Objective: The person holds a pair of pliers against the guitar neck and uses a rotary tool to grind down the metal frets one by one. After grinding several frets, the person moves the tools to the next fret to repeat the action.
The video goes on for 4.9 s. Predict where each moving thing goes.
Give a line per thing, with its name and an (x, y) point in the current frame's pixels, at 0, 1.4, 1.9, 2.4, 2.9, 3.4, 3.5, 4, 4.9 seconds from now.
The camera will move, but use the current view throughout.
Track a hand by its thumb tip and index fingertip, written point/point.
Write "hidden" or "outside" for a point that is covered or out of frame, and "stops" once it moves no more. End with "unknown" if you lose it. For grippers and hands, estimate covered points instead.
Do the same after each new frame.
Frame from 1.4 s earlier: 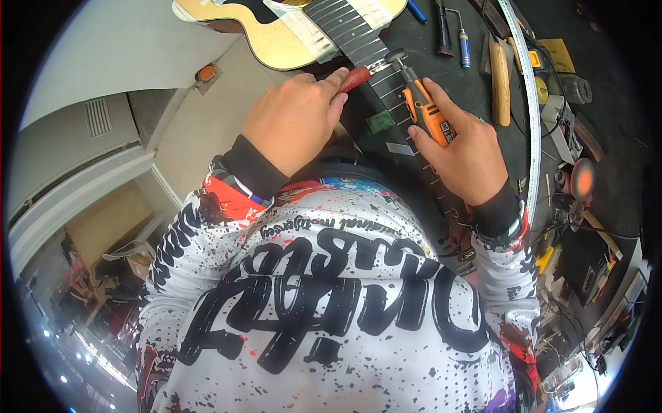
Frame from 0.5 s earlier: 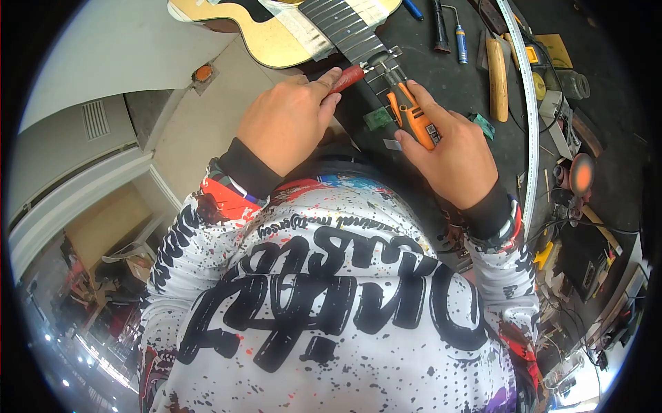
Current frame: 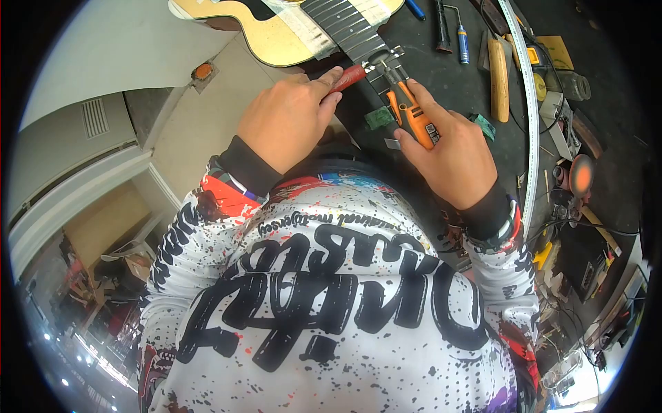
red-handled metal fret tool: (354, 75) (342, 81) (341, 81) (340, 82) (338, 82) (336, 82) (336, 81) (337, 80) hidden
orange and gray rotary tool: (419, 122) (407, 127) (398, 133) (391, 133) (389, 133) (392, 134) (390, 133) (386, 132) (383, 130)
left hand: (334, 94)/(333, 72) (323, 103)/(327, 74) (321, 104)/(325, 75) stops
right hand: (403, 133)/(411, 79) (393, 139)/(400, 84) (387, 143)/(393, 89) (381, 144)/(387, 90) (377, 145)/(385, 92) (379, 144)/(389, 89) (376, 145)/(387, 91) (372, 145)/(383, 92) (371, 144)/(379, 89)

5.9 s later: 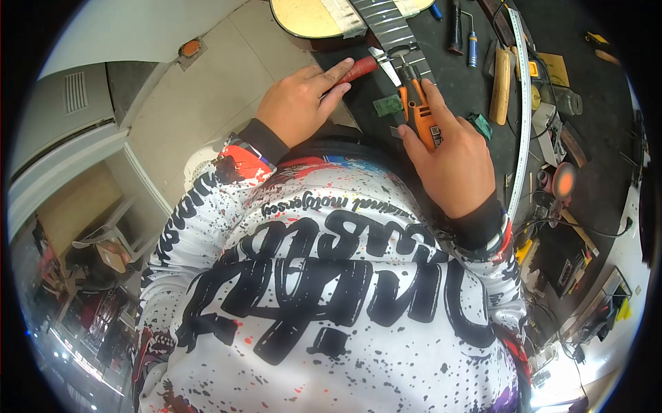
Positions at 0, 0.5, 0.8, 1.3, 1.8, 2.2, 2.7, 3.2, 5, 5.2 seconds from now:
red-handled metal fret tool: (363, 67) (364, 66) (366, 65) (365, 65) (364, 65) (367, 62) (366, 62) (367, 62) (402, 51) (401, 51)
orange and gray rotary tool: (424, 122) (419, 121) (424, 119) (413, 122) (415, 121) (427, 118) (420, 119) (422, 117) (456, 109) (455, 108)
left hand: (342, 87)/(349, 58) (341, 85)/(348, 57) (343, 84)/(350, 56) (344, 83)/(351, 55) (343, 84)/(349, 56) (348, 79)/(351, 53) (346, 80)/(352, 53) (347, 79)/(355, 52) (386, 62)/(381, 41) (384, 62)/(379, 41)
right hand: (407, 129)/(425, 80) (402, 130)/(419, 80) (407, 126)/(424, 77) (400, 131)/(414, 80) (401, 129)/(415, 79) (411, 126)/(426, 75) (409, 128)/(421, 78) (412, 127)/(425, 78) (439, 113)/(452, 67) (438, 112)/(451, 66)

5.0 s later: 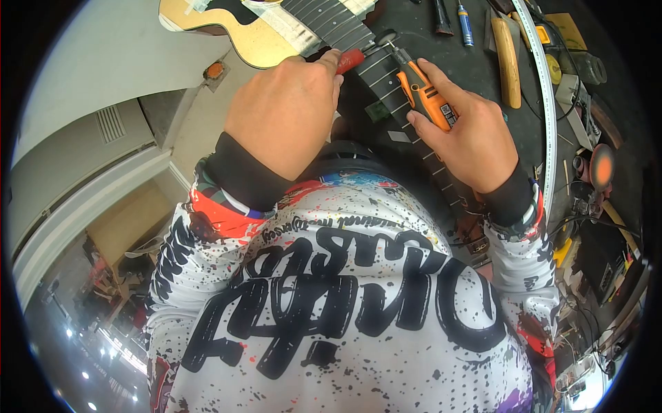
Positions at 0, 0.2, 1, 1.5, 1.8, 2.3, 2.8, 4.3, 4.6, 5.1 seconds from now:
red-handled metal fret tool: (353, 59) (352, 59) (352, 59) (351, 59) (351, 59) (351, 59) (351, 60) (330, 65) (326, 65) (321, 65)
orange and gray rotary tool: (435, 105) (435, 105) (435, 105) (435, 104) (434, 104) (434, 105) (434, 106) (429, 121) (418, 116) (411, 112)

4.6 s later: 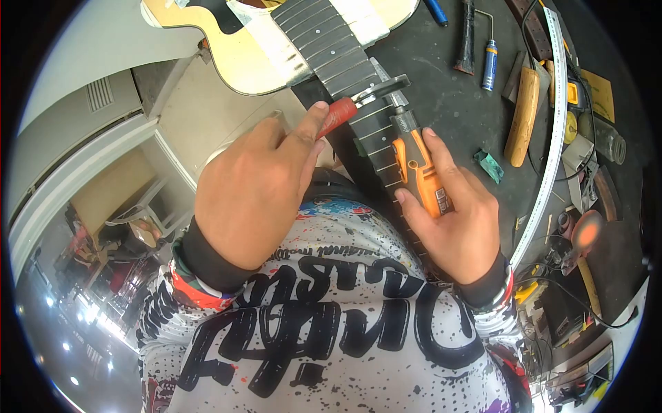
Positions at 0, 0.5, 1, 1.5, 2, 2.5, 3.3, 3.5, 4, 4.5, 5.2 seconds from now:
red-handled metal fret tool: (341, 112) (336, 110) (315, 108) (295, 116) (298, 134) (309, 136) (313, 135) (314, 134) (313, 136) (316, 135) (319, 135)
orange and gray rotary tool: (426, 186) (421, 182) (419, 176) (405, 190) (405, 217) (398, 204) (397, 194) (400, 194) (398, 194) (393, 197) (408, 195)
left hand: (313, 148)/(319, 107) (307, 143)/(315, 104) (286, 139)/(296, 98) (271, 147)/(277, 107) (279, 161)/(281, 123) (289, 163)/(289, 126) (292, 162)/(293, 126) (293, 161)/(293, 125) (294, 162)/(293, 126) (297, 162)/(298, 126) (299, 162)/(300, 126)
right hand: (410, 192)/(429, 124) (398, 190)/(414, 119) (398, 182)/(417, 112) (380, 189)/(401, 117) (382, 213)/(406, 152) (377, 205)/(397, 147) (375, 197)/(395, 140) (374, 197)/(394, 138) (374, 196)/(394, 136) (371, 204)/(388, 143) (381, 198)/(403, 136)

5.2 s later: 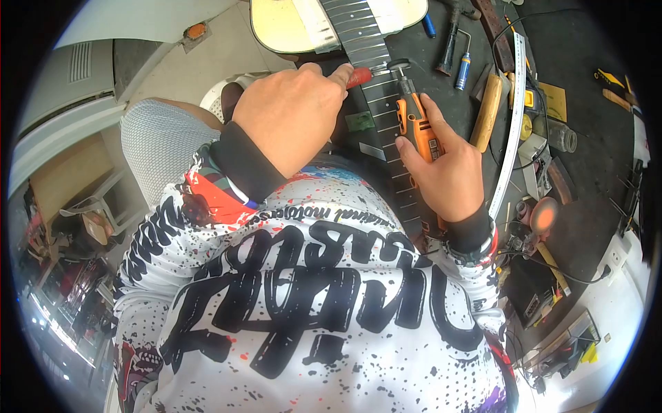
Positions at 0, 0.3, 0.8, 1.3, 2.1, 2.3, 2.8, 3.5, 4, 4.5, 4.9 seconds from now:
red-handled metal fret tool: (362, 75) (362, 76) (362, 76) (363, 76) (365, 78) (365, 78) (366, 75) (370, 76) (372, 76) stops
orange and gray rotary tool: (424, 137) (424, 137) (425, 136) (425, 137) (436, 137) (446, 137) (430, 136) (430, 135) (433, 136) (452, 135) (438, 137)

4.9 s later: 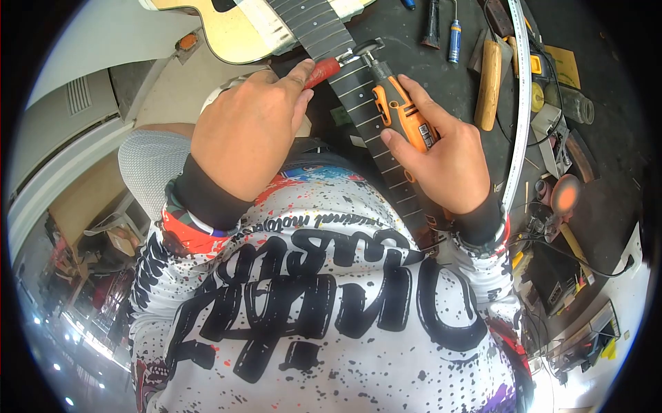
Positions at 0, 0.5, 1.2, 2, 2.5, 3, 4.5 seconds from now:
red-handled metal fret tool: (327, 69) (330, 68) (260, 53) (266, 72) (272, 79) (321, 72) (327, 71)
orange and gray rotary tool: (412, 122) (412, 121) (537, 195) (512, 213) (486, 194) (449, 156) (400, 117)
left hand: (302, 94)/(306, 62) (305, 94)/(308, 63) (240, 94)/(241, 48) (237, 114)/(240, 65) (250, 113)/(251, 73) (298, 101)/(304, 65) (305, 96)/(309, 64)
right hand: (389, 133)/(401, 76) (390, 133)/(400, 75) (542, 167)/(568, 141) (519, 183)/(532, 159) (480, 180)/(495, 136) (423, 161)/(448, 105) (379, 120)/(399, 76)

